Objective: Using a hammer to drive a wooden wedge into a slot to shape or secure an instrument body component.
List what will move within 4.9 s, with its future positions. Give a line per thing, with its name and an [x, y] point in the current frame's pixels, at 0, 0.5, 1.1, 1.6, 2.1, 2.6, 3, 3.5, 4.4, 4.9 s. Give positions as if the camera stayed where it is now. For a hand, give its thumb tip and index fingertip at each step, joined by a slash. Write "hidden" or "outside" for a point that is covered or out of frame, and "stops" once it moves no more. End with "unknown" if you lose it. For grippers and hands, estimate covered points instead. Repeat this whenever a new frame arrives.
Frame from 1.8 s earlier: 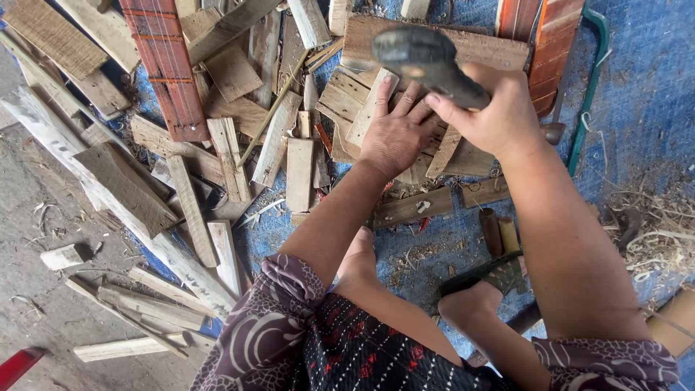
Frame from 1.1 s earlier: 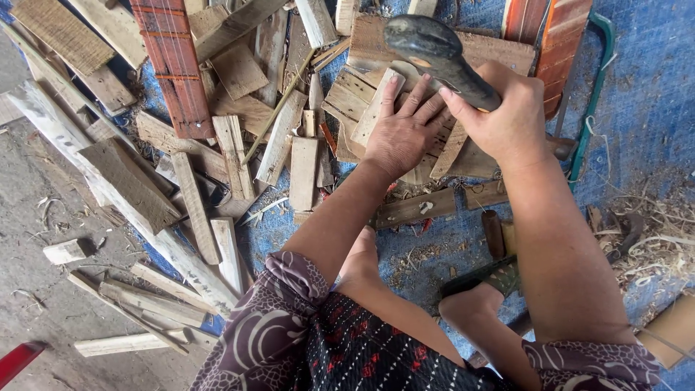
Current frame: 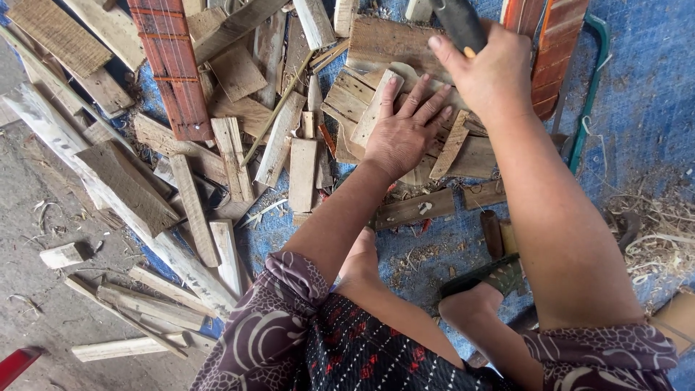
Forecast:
claw hammer with black grip: [474, 49] [510, 22] [551, 31] [540, 68] [544, 72] [572, 133] [606, 181] [539, 224] [492, 197] [486, 195]
left hand: [434, 145]/[449, 110] [428, 138]/[449, 111] [430, 138]/[451, 112] [427, 137]/[452, 111] [427, 137]/[449, 111] [431, 145]/[449, 114] [414, 172]/[433, 143] [430, 166]/[435, 128] [427, 169]/[433, 133] [424, 170]/[430, 132]
right hand: [438, 39]/[461, 56] [485, 3]/[500, 18] outside/[552, 11] outside/[562, 10] [578, 1]/[564, 24] [621, 92]/[589, 114] [641, 162]/[611, 172] [537, 222]/[552, 216] [481, 196]/[490, 184] [469, 192]/[493, 180]

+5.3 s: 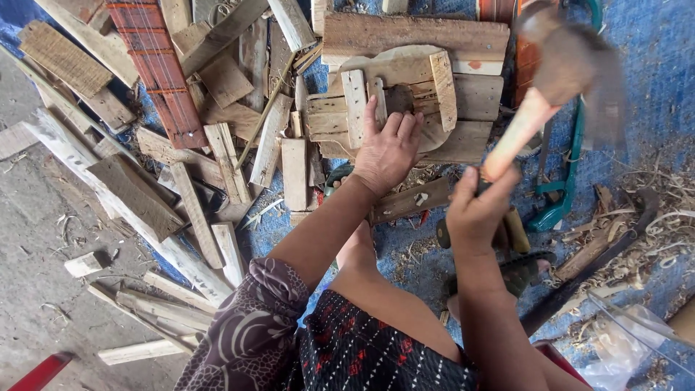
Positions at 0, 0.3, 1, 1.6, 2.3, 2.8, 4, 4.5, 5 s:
claw hammer with black grip: [486, 179] [496, 171] [458, 161] [463, 180] [467, 191] [470, 188] [481, 198] [481, 190] [487, 177]
rounded wooden instrument body with nailed blocks: [391, 100] [392, 103] [390, 103] [390, 103] [389, 101] [390, 102] [391, 101] [371, 91] [368, 93]
left hand: [417, 156]/[417, 116] [416, 151]/[417, 116] [414, 155]/[416, 118] [416, 158]/[417, 118] [412, 154]/[415, 116] [414, 143]/[415, 115] [414, 151]/[416, 115] [400, 142]/[394, 104] [403, 132]/[393, 98]
right hand: [476, 169]/[494, 154] [481, 165]/[494, 152] [453, 158]/[463, 146] [453, 175]/[466, 167] [457, 191]/[471, 177] [456, 184]/[475, 174] [473, 195]/[477, 187] [468, 196]/[485, 174] [483, 202]/[489, 157]

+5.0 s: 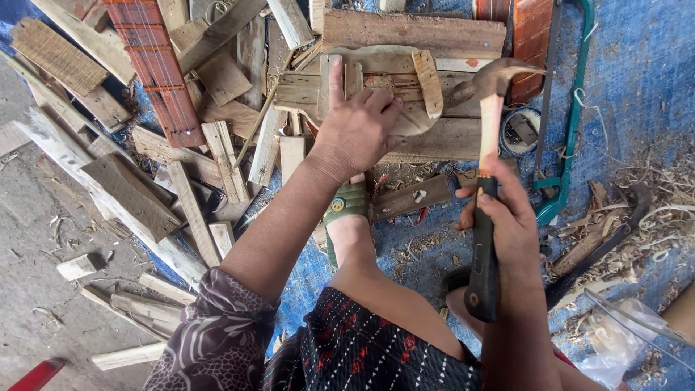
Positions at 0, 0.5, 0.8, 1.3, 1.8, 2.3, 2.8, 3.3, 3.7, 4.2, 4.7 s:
claw hammer with black grip: [488, 176] [470, 184] [469, 198] [468, 198] [495, 212] [466, 206] [469, 200] [502, 198] [581, 191] [631, 186] [663, 228]
rounded wooden instrument body with nailed blocks: [369, 92] [376, 99] [372, 101] [364, 106] [359, 92] [371, 87] [370, 86] [380, 86] hidden hidden hidden
left hand: [405, 132]/[395, 97] [401, 140]/[408, 114] [398, 139]/[407, 116] [399, 143]/[405, 121] [403, 135]/[401, 112] [407, 142]/[408, 106] [407, 137]/[409, 103] [398, 139]/[410, 112] [395, 258]/[416, 246] outside outside
right hand: [484, 202]/[490, 157] [459, 204]/[491, 159] [458, 203]/[493, 177] [452, 200]/[463, 180] [479, 219]/[530, 192] [455, 215]/[484, 187] [462, 207]/[488, 177] [494, 202]/[535, 180] [560, 201]/[606, 190] [601, 202]/[616, 196] [677, 183]/[683, 165]

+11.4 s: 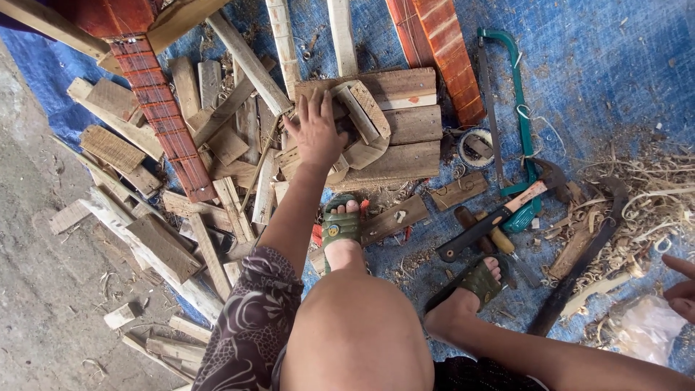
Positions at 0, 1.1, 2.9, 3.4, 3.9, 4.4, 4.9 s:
rounded wooden instrument body with nailed blocks: [338, 130] [340, 130] [352, 149] [351, 148] [348, 146] [353, 149] [353, 149]
left hand: [342, 134]/[326, 93] [333, 119]/[322, 87] [385, 182]/[368, 130] [387, 179]/[373, 134] [386, 174]/[370, 130] [382, 179]/[368, 137] [386, 180]/[373, 140]

